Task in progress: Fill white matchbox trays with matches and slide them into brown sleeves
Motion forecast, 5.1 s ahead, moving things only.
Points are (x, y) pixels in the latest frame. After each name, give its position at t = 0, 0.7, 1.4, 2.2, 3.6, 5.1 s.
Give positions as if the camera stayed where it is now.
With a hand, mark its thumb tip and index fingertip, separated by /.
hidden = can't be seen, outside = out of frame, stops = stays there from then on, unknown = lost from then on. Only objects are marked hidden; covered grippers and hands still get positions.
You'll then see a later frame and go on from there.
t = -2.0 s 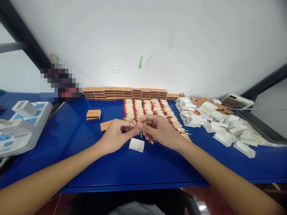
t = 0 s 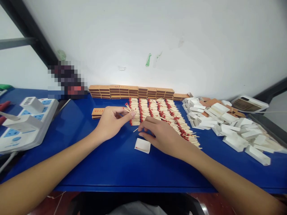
small bunch of matches: (129, 109) (127, 108) (129, 110) (134, 119) (140, 126) (130, 112)
left hand: (139, 113)/(134, 119) (137, 112)/(133, 117) (137, 113)/(133, 119) (144, 123)/(141, 127) (149, 133)/(146, 141) (138, 115)/(135, 125)
right hand: (142, 133)/(139, 133) (149, 128)/(143, 130) (147, 143)/(145, 145) (144, 125)/(144, 126) (142, 125)/(145, 131) (141, 140)/(137, 141)

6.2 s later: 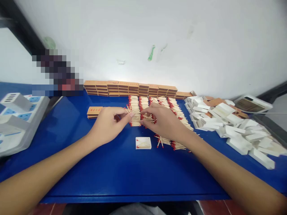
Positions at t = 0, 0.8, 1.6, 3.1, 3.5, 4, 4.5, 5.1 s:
small bunch of matches: (130, 110) (129, 111) (133, 115) (136, 122) (135, 119) (136, 120) (139, 130) hidden
left hand: (136, 114)/(131, 124) (136, 114)/(130, 124) (140, 119)/(133, 128) (141, 121)/(138, 130) (141, 120)/(136, 129) (140, 121)/(136, 130) (145, 135)/(136, 146) (138, 154)/(135, 144)
right hand: (142, 121)/(141, 116) (143, 124)/(146, 127) (139, 156)/(139, 144) (144, 136)/(144, 139) (143, 142)/(141, 145) (141, 140)/(140, 141) (139, 133)/(140, 133) (140, 147)/(141, 145)

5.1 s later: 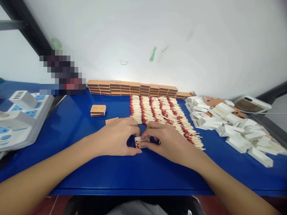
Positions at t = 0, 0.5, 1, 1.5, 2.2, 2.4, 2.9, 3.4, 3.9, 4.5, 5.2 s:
red-tipped match: hidden hidden (160, 139) (160, 141) (151, 136) (145, 139) hidden hidden hidden hidden hidden
right hand: (141, 143)/(142, 142) (143, 144)/(143, 146) (164, 130)/(178, 138) (162, 137)/(162, 139) (157, 135)/(160, 139) (150, 139)/(150, 141) (154, 134)/(153, 137) (168, 142)/(168, 143) (171, 141)/(169, 142) (149, 140)/(149, 142) (161, 132)/(153, 135)

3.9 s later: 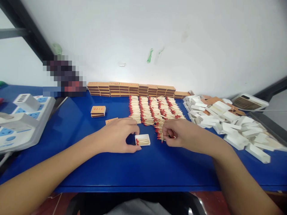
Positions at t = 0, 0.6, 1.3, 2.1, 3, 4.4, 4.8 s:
red-tipped match: hidden hidden (157, 137) (154, 139) (151, 143) hidden hidden
right hand: (169, 140)/(168, 140) (148, 139)/(148, 141) (159, 131)/(152, 134) (158, 132)/(150, 136) (154, 136)/(152, 140) (154, 138)/(154, 141) (170, 134)/(169, 137)

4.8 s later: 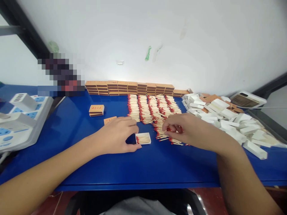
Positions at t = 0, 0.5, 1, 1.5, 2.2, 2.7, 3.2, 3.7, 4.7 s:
right hand: (168, 132)/(167, 136) (169, 141)/(170, 144) (158, 133)/(158, 137) (168, 139)/(168, 141) (153, 141)/(152, 142) (152, 143)/(151, 143) (148, 139)/(149, 140) (150, 136)/(149, 140) (168, 140)/(170, 144)

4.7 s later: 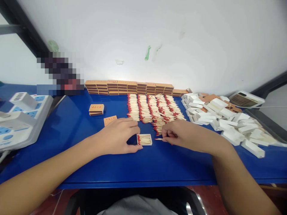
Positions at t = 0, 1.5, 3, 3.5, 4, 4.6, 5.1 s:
red-tipped match: hidden hidden hidden hidden hidden (155, 133) (144, 139)
right hand: (167, 139)/(170, 143) (159, 130)/(162, 135) (150, 139)/(150, 141) (148, 139)/(149, 142) (157, 135)/(162, 138) (158, 135)/(162, 138) (150, 140)/(151, 143)

